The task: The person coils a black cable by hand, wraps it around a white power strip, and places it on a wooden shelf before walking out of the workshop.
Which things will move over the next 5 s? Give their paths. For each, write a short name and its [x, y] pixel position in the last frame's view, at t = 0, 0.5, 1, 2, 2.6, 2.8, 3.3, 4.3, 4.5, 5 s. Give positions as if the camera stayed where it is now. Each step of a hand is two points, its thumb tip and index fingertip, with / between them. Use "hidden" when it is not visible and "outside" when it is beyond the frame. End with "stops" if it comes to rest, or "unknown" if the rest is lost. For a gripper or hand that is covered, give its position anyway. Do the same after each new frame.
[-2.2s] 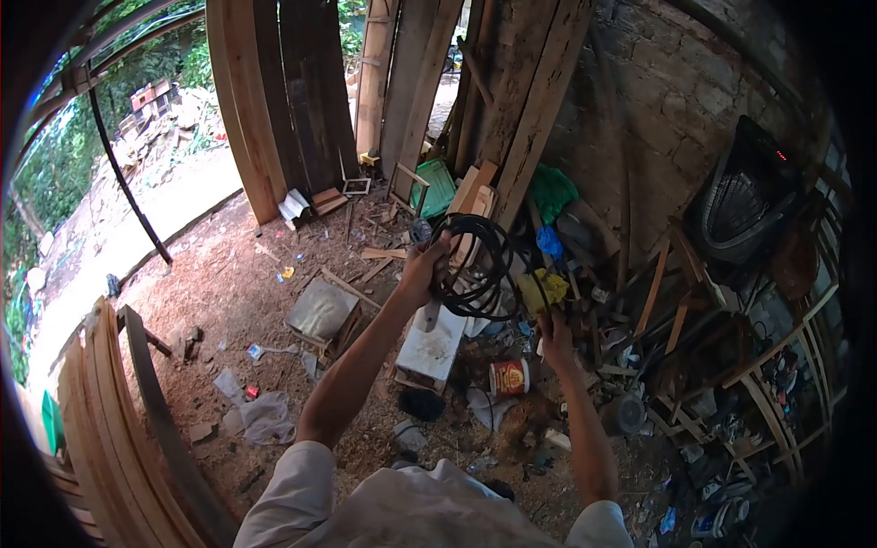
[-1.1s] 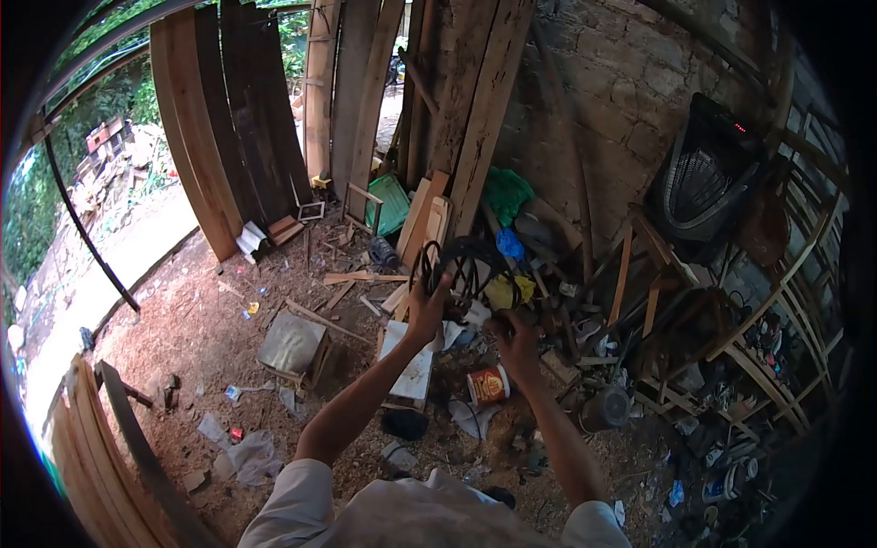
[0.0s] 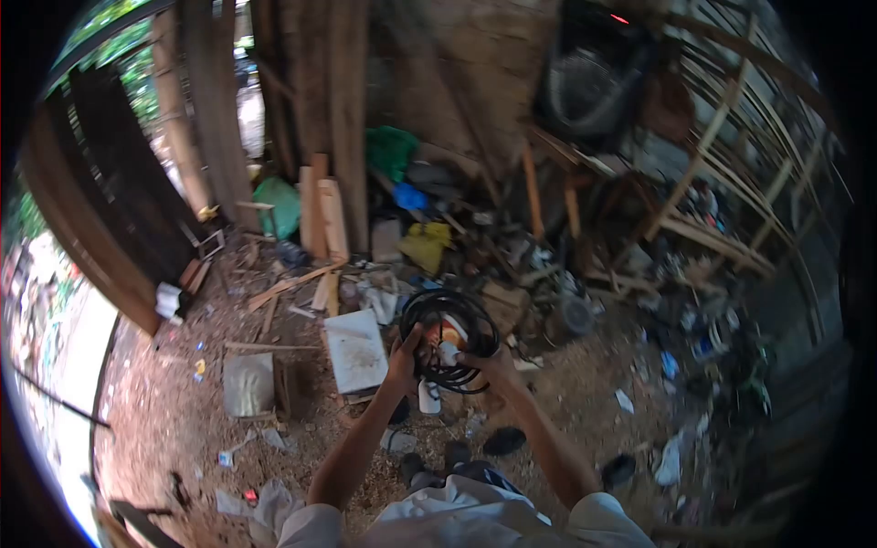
black extension cord with white plug and socket: [449, 340] [552, 395] [660, 425] [717, 372] [732, 349] [738, 341] [731, 318] [728, 300] [720, 309] [700, 309]
left hand: [418, 325]/[421, 338] [539, 374]/[535, 386] [657, 406]/[649, 416] [717, 354]/[712, 357] [739, 331]/[735, 339] [745, 324]/[741, 331] [731, 301]/[728, 307] [730, 291]/[730, 293] [724, 297]/[725, 299] [707, 302]/[696, 305]
right hand: [459, 357]/[467, 342] [564, 412]/[573, 396] [675, 436]/[673, 436] [728, 377]/[725, 379] [739, 356]/[735, 356] [744, 349]/[739, 349] [741, 319]/[736, 322] [736, 301]/[732, 301] [726, 312]/[720, 313] [707, 308]/[703, 308]

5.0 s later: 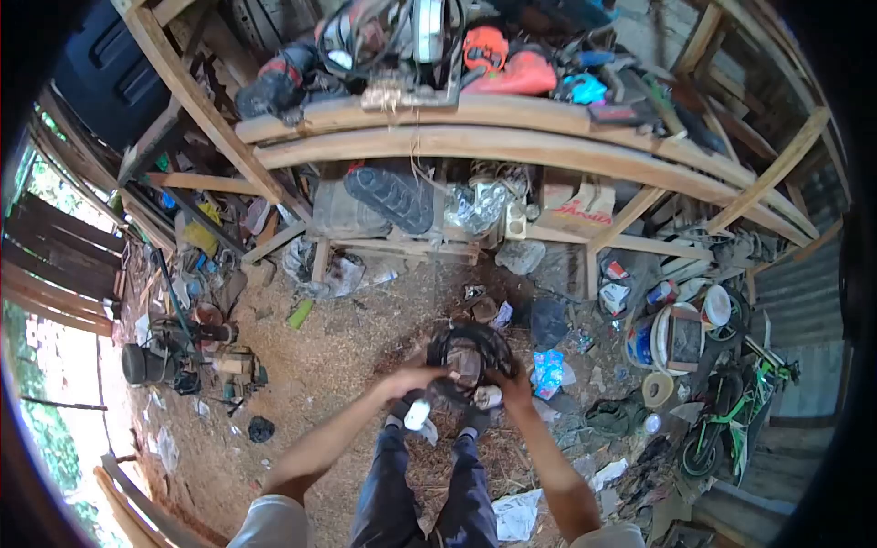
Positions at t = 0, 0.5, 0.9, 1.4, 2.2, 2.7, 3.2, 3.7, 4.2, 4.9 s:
black extension cord with white plug and socket: [469, 364] [473, 246] [465, 193] [456, 199] [471, 207] [471, 207] [471, 207] [471, 207] hidden hidden
left hand: [456, 371]/[446, 354] [450, 250]/[447, 246] [449, 199]/[432, 184] [439, 200]/[434, 190] [427, 333]/[424, 335] [341, 505]/[344, 507] [311, 534]/[314, 528] outside outside [218, 533]/[222, 532]
right hand: [491, 370]/[501, 358] [490, 254]/[501, 244] [477, 191]/[498, 187] [470, 203]/[479, 187] [503, 335]/[508, 325] [524, 476]/[525, 473] [420, 431]/[419, 434] [347, 481]/[353, 479] [248, 451]/[253, 448] [192, 439]/[195, 430]

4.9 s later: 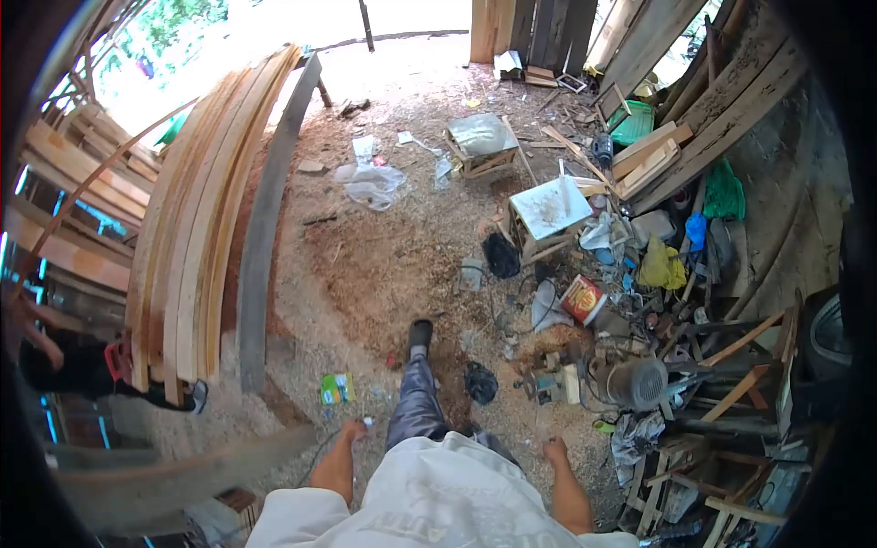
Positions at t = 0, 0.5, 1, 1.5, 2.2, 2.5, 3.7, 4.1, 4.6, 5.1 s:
thin black cable: [499, 321] [499, 321] [499, 321] [499, 321] [499, 241] [525, 167] [578, 100] [592, 98] [587, 85] [581, 54]
left hand: [367, 426]/[368, 427] [395, 250]/[396, 254] [435, 268]/[434, 270] [460, 271]/[462, 267] [464, 222]/[465, 228] [485, 147]/[489, 153] [565, 69]/[573, 65] [557, 62]/[563, 64] [573, 46]/[567, 65] outside/[534, 13]
right hand: [545, 444]/[549, 436] [506, 325]/[510, 328] [498, 313]/[501, 311] [488, 308]/[492, 305] [519, 252]/[523, 249] [564, 178]/[568, 174] [586, 106]/[591, 106] [621, 106]/[623, 104] [618, 83]/[619, 83] [595, 132]/[599, 124]

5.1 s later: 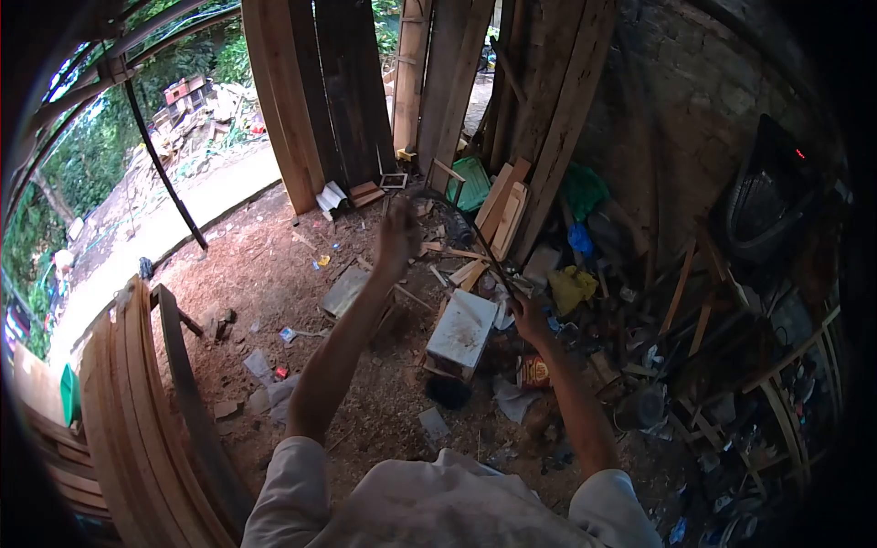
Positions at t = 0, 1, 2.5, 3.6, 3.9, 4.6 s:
thin black cable: [463, 226] [492, 301] [460, 296] [460, 332] [455, 394] [526, 495]
left hand: [399, 199]/[411, 221] [482, 291]/[477, 315] [452, 266]/[453, 281] [445, 307]/[451, 318] [439, 366]/[445, 365] [535, 474]/[534, 470]
right hand: [512, 298]/[508, 284] [517, 307]/[508, 292] [450, 331]/[450, 322] [478, 295]/[474, 312] [485, 364]/[484, 372] [563, 498]/[550, 495]

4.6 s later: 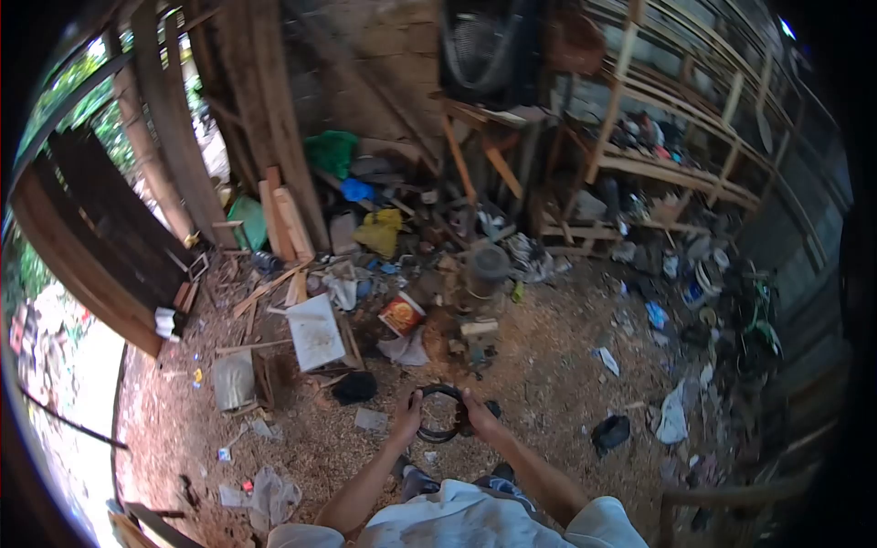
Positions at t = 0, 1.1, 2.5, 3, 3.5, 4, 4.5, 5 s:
thin black cable: [438, 412] [670, 370] [704, 281] [699, 243] [686, 233] [692, 231] [661, 214] [641, 198]
left hand: [419, 393]/[421, 389] [673, 353]/[668, 347] [701, 276]/[695, 271] [693, 242]/[686, 237] [683, 233]/[674, 228] [688, 236]/[681, 234] [662, 217]/[656, 212] [639, 191]/[631, 190]
right hand: [464, 391]/[458, 396] [683, 377]/[684, 370] [713, 283]/[710, 278] [711, 239]/[709, 239] [694, 228]/[690, 228] [699, 221]/[693, 221] [666, 213]/[662, 212] [642, 191]/[639, 191]

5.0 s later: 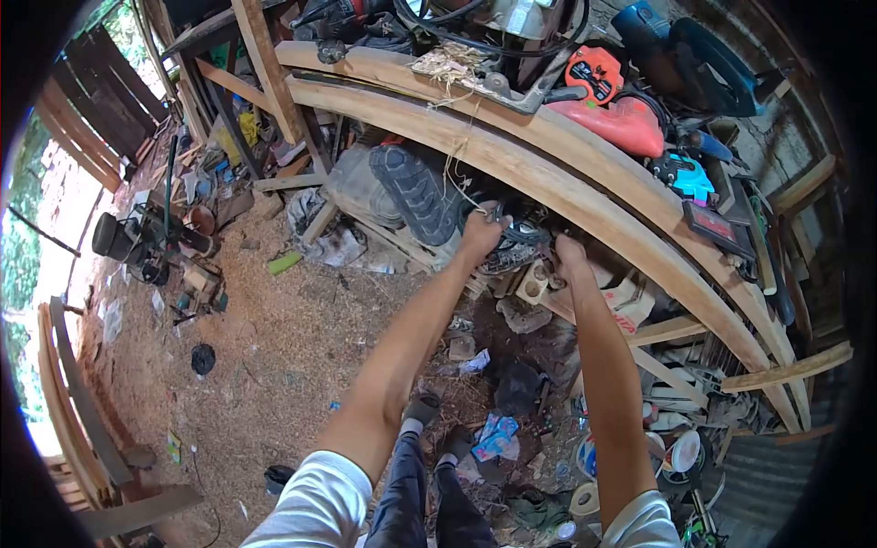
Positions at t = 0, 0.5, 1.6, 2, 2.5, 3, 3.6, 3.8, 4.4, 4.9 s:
left hand: [509, 218]/[496, 204] [505, 241]/[497, 216] outside [226, 542]/[233, 541] [158, 494]/[165, 493] [119, 439]/[130, 449] [75, 357]/[85, 365] [70, 341]/[80, 351] [60, 308]/[66, 320] [61, 303]/[66, 311]
right hand: [553, 227]/[552, 222] [558, 233]/[558, 229] [367, 497]/[367, 497] [232, 450]/[234, 441] [214, 397]/[223, 395] [115, 329]/[122, 324] [114, 302]/[120, 297] [95, 288]/[101, 284] [82, 247]/[86, 244] [91, 240]/[95, 238]

